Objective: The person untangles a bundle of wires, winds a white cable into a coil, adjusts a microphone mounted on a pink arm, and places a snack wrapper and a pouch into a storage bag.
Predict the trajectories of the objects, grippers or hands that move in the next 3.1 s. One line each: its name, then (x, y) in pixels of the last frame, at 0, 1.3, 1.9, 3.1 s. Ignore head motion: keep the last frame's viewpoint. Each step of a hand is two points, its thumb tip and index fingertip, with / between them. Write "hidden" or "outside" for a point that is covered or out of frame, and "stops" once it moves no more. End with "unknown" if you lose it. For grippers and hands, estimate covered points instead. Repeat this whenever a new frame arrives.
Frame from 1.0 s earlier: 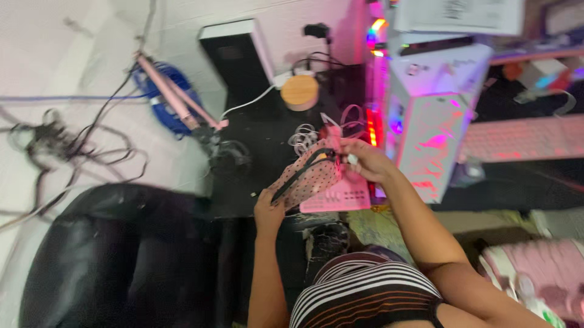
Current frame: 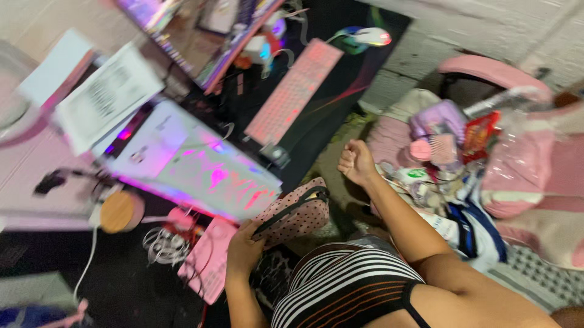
pink polka-dot pouch with black zipper: (294, 211) (397, 171) (432, 172) (420, 187)
left hand: (265, 238)/(263, 221) (375, 176)/(374, 162) (414, 169)/(417, 145) (397, 181)/(396, 163)
right hand: (355, 140)/(350, 151) (490, 134)/(493, 131) (448, 182)/(445, 176) (442, 190)/(443, 189)

